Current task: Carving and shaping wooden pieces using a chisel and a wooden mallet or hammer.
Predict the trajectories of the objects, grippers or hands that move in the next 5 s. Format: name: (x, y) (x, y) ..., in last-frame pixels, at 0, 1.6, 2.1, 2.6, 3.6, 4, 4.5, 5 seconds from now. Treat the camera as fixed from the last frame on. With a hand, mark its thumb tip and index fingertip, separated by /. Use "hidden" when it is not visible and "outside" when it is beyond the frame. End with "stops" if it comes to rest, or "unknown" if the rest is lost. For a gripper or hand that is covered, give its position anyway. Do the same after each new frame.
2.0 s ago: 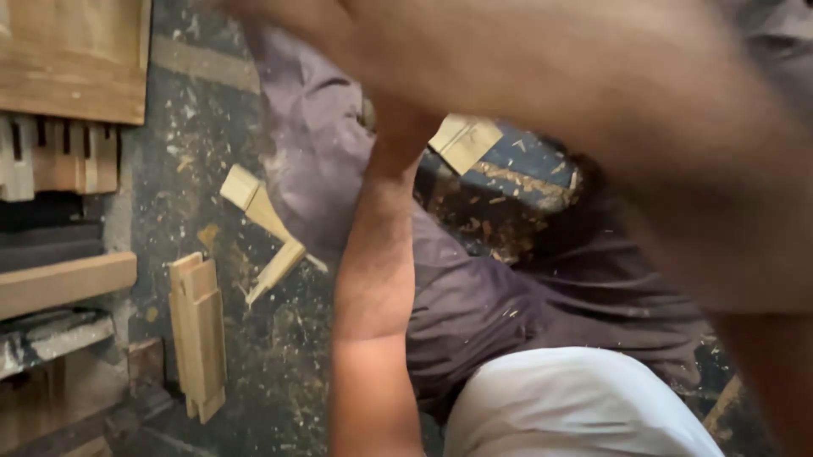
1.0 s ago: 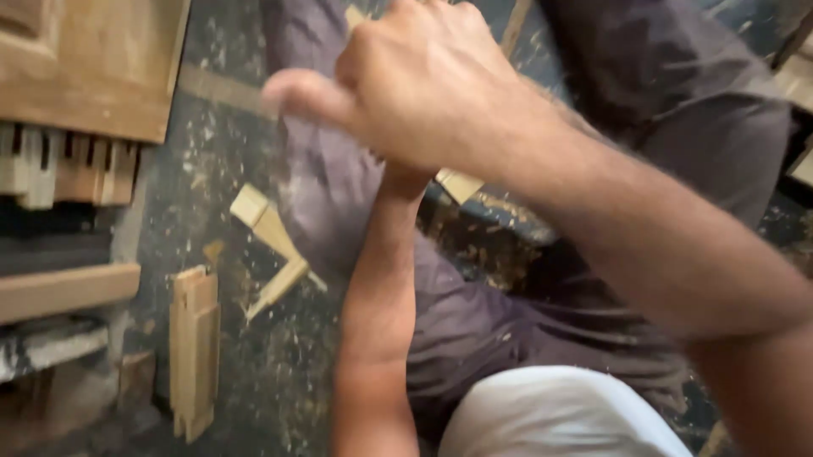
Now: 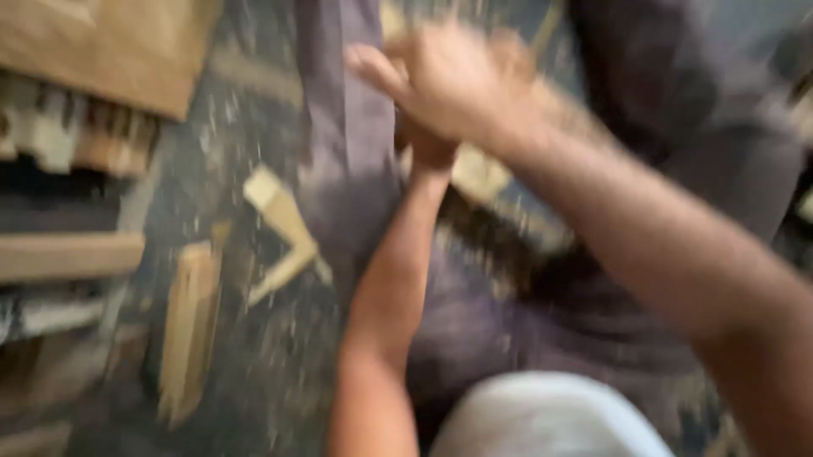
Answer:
wood-handled chisel: hidden (452, 55) (461, 75) (464, 85) (467, 101) (475, 92) (479, 115) (434, 77)
pale wooden rail with tenons: (295, 261) (295, 261) (295, 261) (295, 261) (307, 284) (307, 277) (307, 275) (317, 258)
left hand: (395, 96)/(420, 74) (494, 55)/(465, 75) (496, 66)/(486, 70) (487, 76)/(467, 55) (272, 275)/(258, 296) (276, 287)/(290, 304) (260, 278)/(235, 278) (411, 26)/(437, 75)

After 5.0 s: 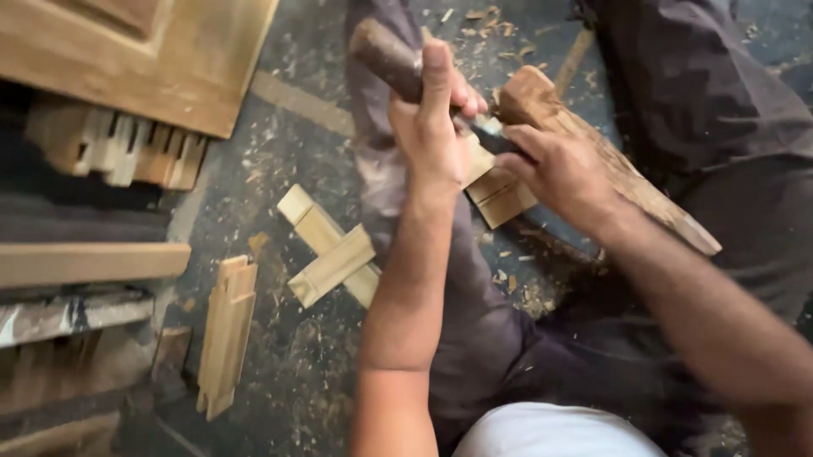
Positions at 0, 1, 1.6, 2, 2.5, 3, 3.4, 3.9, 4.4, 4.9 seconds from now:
wood-handled chisel: (451, 104) (476, 78) (481, 89) (477, 85) (473, 80) (469, 102) (466, 118) (465, 109) (479, 85) (468, 100)
club-shaped wooden mallet: (603, 155) (595, 115) (735, 97) (527, 77) (667, 69) (504, 82) (515, 91) (539, 76) (637, 46) (698, 54)
left hand: (427, 61)/(453, 103) (516, 77)/(498, 79) (525, 84)/(504, 87) (509, 103)/(504, 82) (515, 77)/(497, 84) (496, 102)/(488, 72) (511, 116)/(500, 128) (507, 109)/(495, 86) (522, 84)/(504, 86) (509, 97)/(494, 103)
right hand: (497, 163)/(502, 130) (601, 187)/(614, 116) (681, 143)/(791, 5) (613, 192)/(609, 76) (660, 170)/(740, 13) (598, 195)/(591, 97) (606, 179)/(594, 96) (619, 179)/(619, 70) (682, 182)/(736, 48) (678, 141)/outside

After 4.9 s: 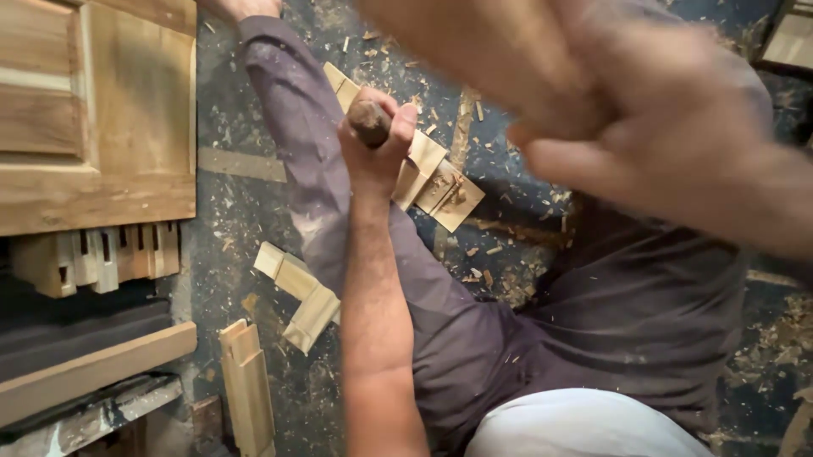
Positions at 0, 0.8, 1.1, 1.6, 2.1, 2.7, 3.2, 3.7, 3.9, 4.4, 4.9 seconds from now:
wood-handled chisel: (370, 124) (376, 152) (358, 133) (367, 146) (378, 133) (367, 132) (369, 131) (372, 131) (375, 129) (376, 156) (373, 152)
club-shaped wooden mallet: (508, 57) (406, 109) (411, 54) (423, 100) (441, 55) (418, 70) (413, 115) (450, 72) (462, 66) (419, 112) (434, 127)
left hand: (408, 109)/(396, 119) (412, 121)/(390, 104) (395, 119)/(383, 128) (404, 133)/(395, 124) (416, 118)/(404, 132) (405, 125)/(397, 121) (412, 130)/(389, 114) (411, 120)/(400, 128) (413, 122)/(401, 131) (413, 131)/(404, 130) (394, 113)/(386, 117)
right hand: (527, 141)/outside (532, 169)/(475, 95) (547, 163)/(509, 35) (551, 180)/(492, 89) (545, 151)/outside (564, 168)/(524, 46) (544, 165)/(488, 91) (538, 153)/(555, 5) (542, 167)/(555, 25) (548, 180)/(497, 101) (558, 163)/(497, 103)

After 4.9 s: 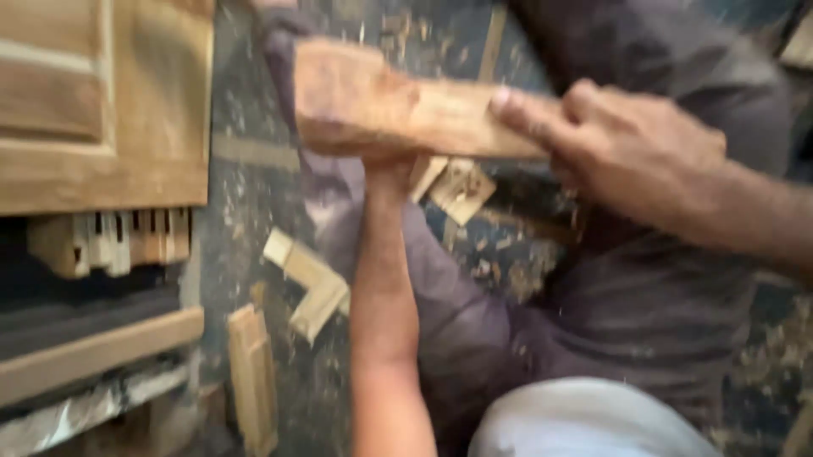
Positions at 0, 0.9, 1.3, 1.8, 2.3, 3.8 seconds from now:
wood-handled chisel: (376, 143) (370, 134) (379, 134) (367, 145) (440, 104) (295, 122)
club-shaped wooden mallet: (438, 117) (458, 55) (502, 64) (516, 70) (543, 68) (543, 68)
left hand: (398, 104)/(390, 107) (408, 119)/(394, 128) (416, 119)/(405, 129) (375, 120)/(371, 124) (257, 241)/(230, 238) (310, 110)/(324, 110)
right hand: (564, 154)/(503, 92) (554, 145)/outside (555, 154)/outside (568, 127)/(543, 54) (421, 122)/(428, 116) (531, 116)/(534, 98)

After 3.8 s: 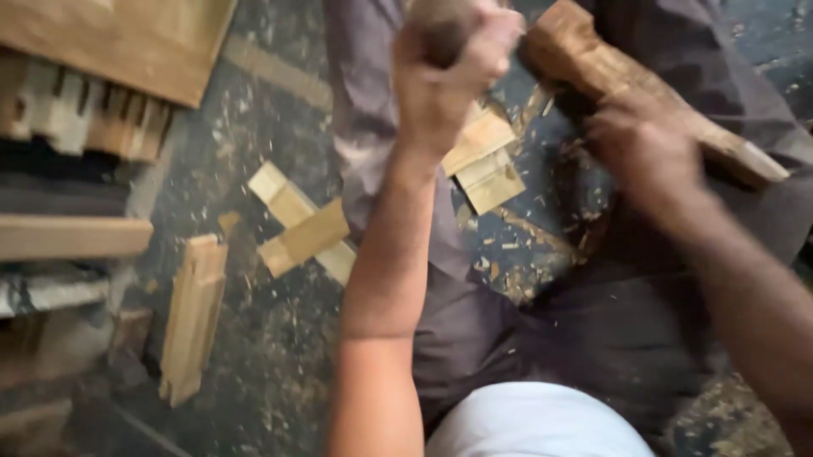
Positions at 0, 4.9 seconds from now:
wood-handled chisel: (445, 36) (479, 80)
club-shaped wooden mallet: (642, 91) (680, 104)
left hand: (477, 27)/(478, 37) (519, 71)/(503, 81)
right hand: (605, 143)/(615, 127) (674, 125)/(681, 77)

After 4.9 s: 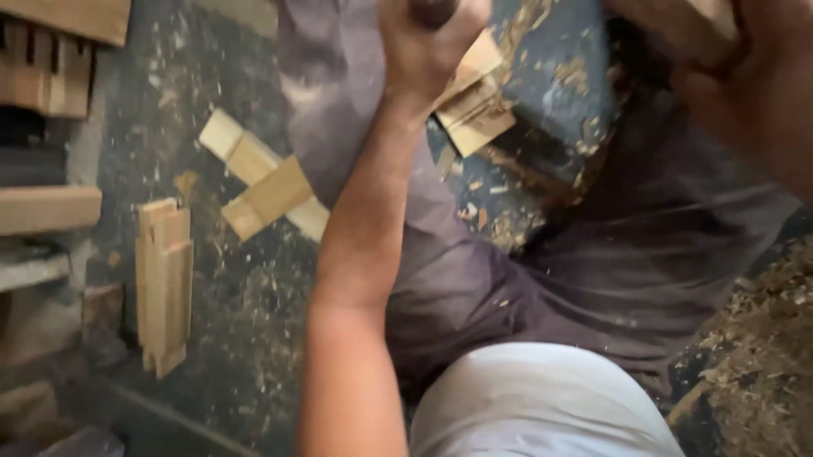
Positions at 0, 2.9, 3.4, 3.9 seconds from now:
wood-handled chisel: (433, 11) hidden outside outside
left hand: outside/(463, 10) outside/(458, 8) outside outside

